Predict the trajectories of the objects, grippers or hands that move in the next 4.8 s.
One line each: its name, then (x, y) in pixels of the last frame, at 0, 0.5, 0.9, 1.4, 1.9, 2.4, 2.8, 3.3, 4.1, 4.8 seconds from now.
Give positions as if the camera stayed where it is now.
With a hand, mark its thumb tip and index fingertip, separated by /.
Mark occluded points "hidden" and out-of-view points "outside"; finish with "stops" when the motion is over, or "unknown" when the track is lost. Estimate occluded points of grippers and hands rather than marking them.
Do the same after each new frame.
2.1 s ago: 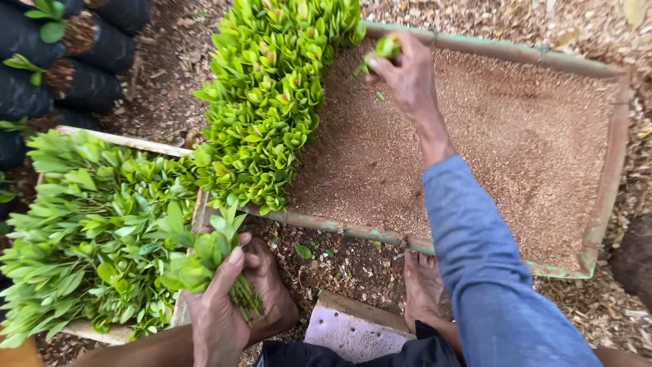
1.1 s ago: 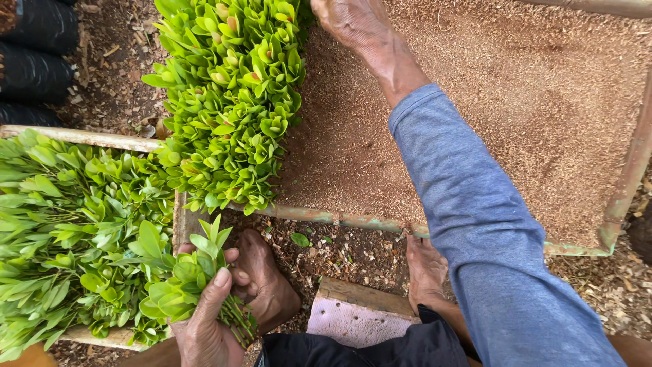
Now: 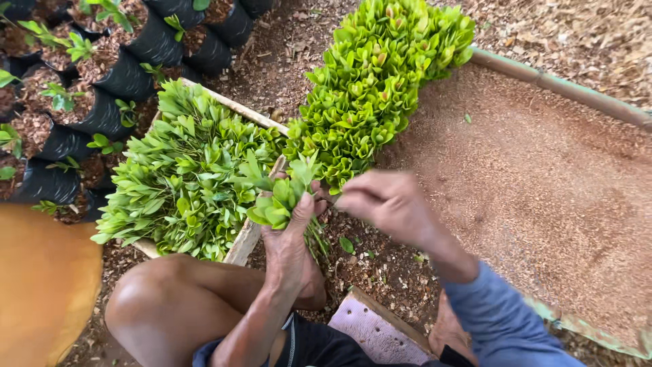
bunch of green leafy cuttings: (285, 204) (266, 201) (317, 201) (277, 201) (291, 209) (293, 209) (293, 211) (305, 211) (271, 203) (292, 208)
green leafy cutting: (304, 171) (357, 186) (347, 205) (466, 88) (439, 58) (432, 56) (429, 53) hidden hidden hidden
green leafy cutting: hidden hidden hidden hidden hidden hidden hidden hidden (441, 129) (447, 64)
left hand: (308, 193)/(291, 173) (307, 196)/(295, 192) (342, 190)/(338, 183) (309, 195)/(300, 187) (322, 211)/(307, 196) (320, 212)/(311, 202) (324, 215)/(298, 190) (335, 213)/(319, 192) (305, 196)/(288, 181) (324, 205)/(311, 191)
right hand: (339, 199)/(336, 190) (362, 215)/(364, 213) (358, 223)/(348, 231) (451, 107)/(451, 109) (437, 69)/(438, 70) (434, 68)/(435, 69) (432, 69)/(428, 77) (439, 73)/(435, 86) (427, 136)/(435, 141) (427, 74)/(435, 68)

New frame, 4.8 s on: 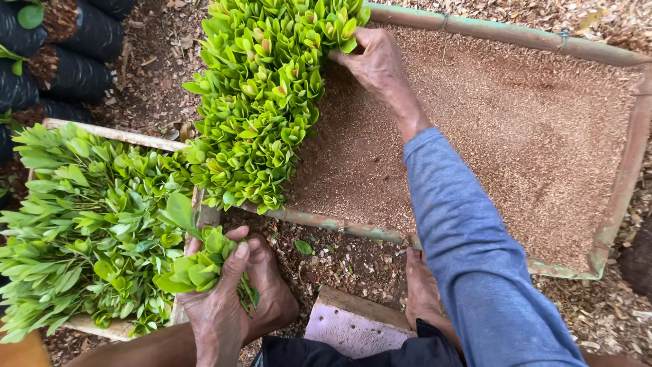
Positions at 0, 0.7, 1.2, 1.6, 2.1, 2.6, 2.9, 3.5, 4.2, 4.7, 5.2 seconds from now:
bunch of green leafy cuttings: (204, 263) (204, 263) (211, 263) (215, 261) (181, 262) (161, 271) (179, 259) (223, 245) (206, 256) (209, 258) (213, 260)
green leafy cutting: hidden hidden hidden hidden hidden (268, 214) (310, 163) (281, 199) (330, 51) (329, 50) (324, 54)
green leafy cutting: hidden hidden hidden hidden hidden hidden hidden (251, 194) (236, 200) (238, 201) (244, 203)
left hand: (242, 246)/(225, 232) (244, 247)/(225, 232) (248, 248)/(224, 231) (254, 249)/(238, 234) (216, 239)/(195, 217) (188, 246)/(167, 232) (217, 235)/(197, 216) (255, 233)/(229, 213) (245, 240)/(225, 227) (249, 242)/(222, 223) (253, 246)/(229, 229)
right hand: (325, 52)/(332, 42) (336, 47)/(353, 59) (336, 45)/(347, 60) (342, 51)/(342, 52) (257, 219)/(264, 216) (270, 244)/(275, 233) (302, 189)/(297, 182) (274, 219)/(268, 207) (325, 57)/(326, 63) (321, 65)/(323, 62) (324, 62)/(336, 75)

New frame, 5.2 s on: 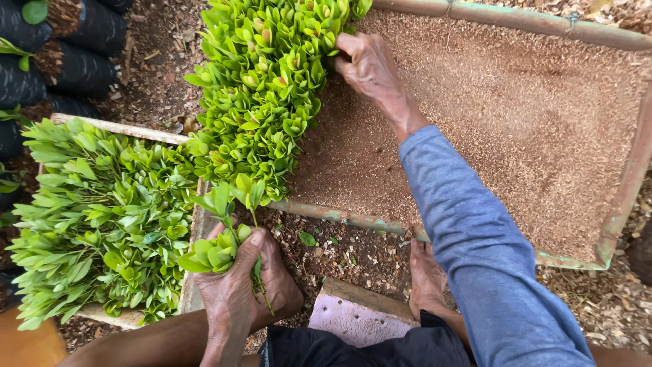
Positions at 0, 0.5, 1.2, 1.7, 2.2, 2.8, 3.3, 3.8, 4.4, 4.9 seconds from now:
bunch of green leafy cuttings: (219, 250) (239, 249) (242, 248) (238, 248) (237, 250) (204, 246) (184, 254) (199, 257) (205, 261) (210, 256)
green leafy cutting: (249, 194) (275, 200) (284, 201) (336, 56) (328, 61) hidden hidden hidden hidden hidden
green leafy cutting: hidden hidden hidden hidden hidden hidden (361, 79) (324, 66) (317, 77) hidden
left hand: (258, 236)/(234, 219) (278, 243)/(255, 219) (278, 245)/(255, 219) (277, 240)/(253, 219) (277, 243)/(254, 220) (242, 226)/(206, 213) (212, 229)/(199, 225) (225, 235)/(214, 224) (235, 237)/(240, 227) (231, 235)/(229, 216)
right hand: (328, 52)/(340, 64) (335, 65)/(350, 77) (285, 226)/(287, 221) (333, 62)/(333, 61) (344, 67)/(345, 78) (253, 277)/(252, 261) (342, 105)/(353, 98) (326, 78)/(322, 77) (333, 87)/(344, 99) (273, 194)/(273, 188)

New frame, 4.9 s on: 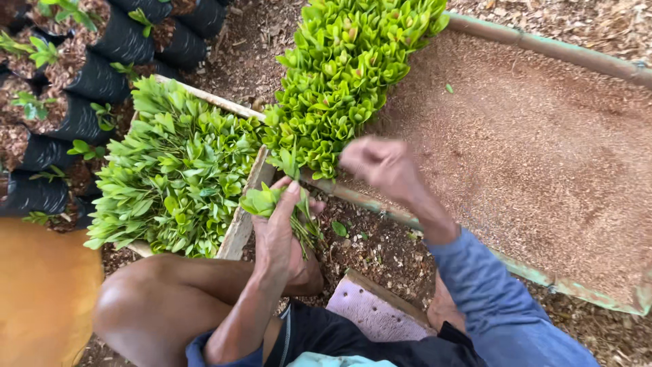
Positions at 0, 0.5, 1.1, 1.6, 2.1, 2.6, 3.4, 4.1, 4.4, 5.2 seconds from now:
bunch of green leafy cuttings: (273, 202) (280, 205) (286, 204) (287, 206) (286, 205) (287, 208) (280, 204) (242, 199) (264, 199) (264, 203)
green leafy cutting: hidden (397, 111) (398, 71) (391, 69) (390, 69) (381, 70) hidden hidden hidden hidden
green leafy cutting: hidden hidden hidden hidden hidden hidden hidden (408, 112) (402, 85) (380, 91)
left hand: (296, 186)/(294, 175) (313, 198)/(307, 190) (317, 199)/(312, 189) (317, 200)/(312, 192) (317, 201)/(313, 193) (319, 204)/(312, 194) (308, 191)/(304, 185) (268, 179)/(265, 175) (293, 183)/(287, 175) (294, 188)/(288, 178)
right hand: (338, 161)/(338, 157) (377, 128)/(376, 127) (396, 78)/(395, 73) (394, 79)/(394, 76) (391, 77)/(392, 75) (392, 84)/(393, 87) (390, 100)/(391, 80) (394, 128)/(398, 123) (398, 98)/(398, 102) (392, 103)/(394, 110)

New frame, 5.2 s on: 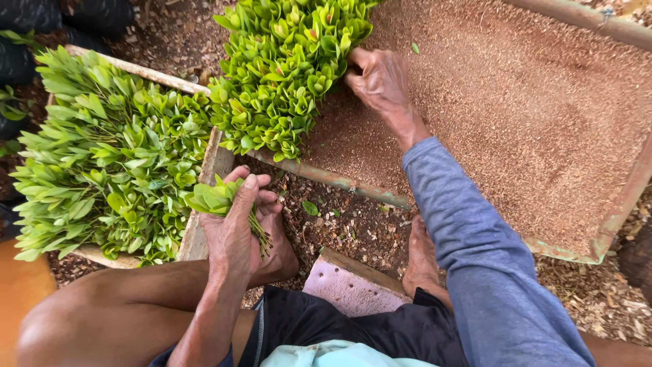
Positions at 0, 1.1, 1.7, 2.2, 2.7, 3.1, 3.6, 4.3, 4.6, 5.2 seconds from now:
bunch of green leafy cuttings: (219, 200) (222, 206) (223, 193) (231, 193) (237, 197) (239, 195) (220, 200) (227, 200) stops
green leafy cutting: hidden hidden (376, 55) (341, 51) (340, 54) hidden hidden hidden hidden hidden
green leafy cutting: hidden hidden hidden hidden hidden hidden (273, 177) (344, 70) (334, 72) hidden
left hand: (252, 179)/(245, 168) (248, 193)/(242, 151) (241, 172)/(236, 162) (252, 175)/(248, 163) (260, 180)/(254, 167) (264, 179)/(260, 166) (253, 178)/(245, 161) (258, 179)/(254, 170) stops
right hand: (356, 69)/(360, 77) (257, 223)/(257, 216) (372, 72)/(380, 74) (346, 64)/(356, 71) (345, 69)/(355, 78) (350, 86)/(356, 84) (298, 180)/(291, 183) (342, 83)/(337, 79) (342, 79)/(342, 86) (343, 100)/(341, 90)

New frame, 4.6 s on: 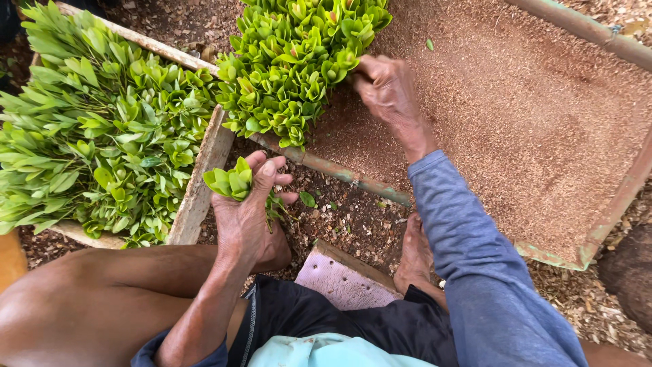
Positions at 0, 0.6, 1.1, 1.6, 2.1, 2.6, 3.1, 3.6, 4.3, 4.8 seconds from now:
bunch of green leafy cuttings: (234, 183) (235, 181) (227, 180) (208, 178) (209, 182) (206, 184) (219, 190) (230, 200) (213, 183) (212, 184)
green leafy cutting: hidden hidden (272, 193) (383, 75) (351, 74) hidden hidden hidden hidden hidden
green leafy cutting: hidden hidden hidden hidden hidden hidden hidden hidden (353, 79) (340, 77)
left hand: (270, 164)/(265, 154) (268, 161)/(265, 152) (259, 157)/(254, 144) (244, 155)/(242, 150) (244, 162)/(242, 153) (233, 163)/(248, 145) (237, 180)/(265, 139) (260, 182)/(267, 139) (243, 163)/(251, 147) (242, 166)/(252, 150)
right hand: (356, 69)/(354, 77) (358, 90)/(358, 80) (281, 198)/(273, 186) (362, 94)/(367, 85) (353, 90)/(343, 85) (353, 89)/(357, 83) (354, 94)/(357, 88) (267, 221)/(266, 211) (345, 99)/(349, 96) (339, 92)/(342, 95)

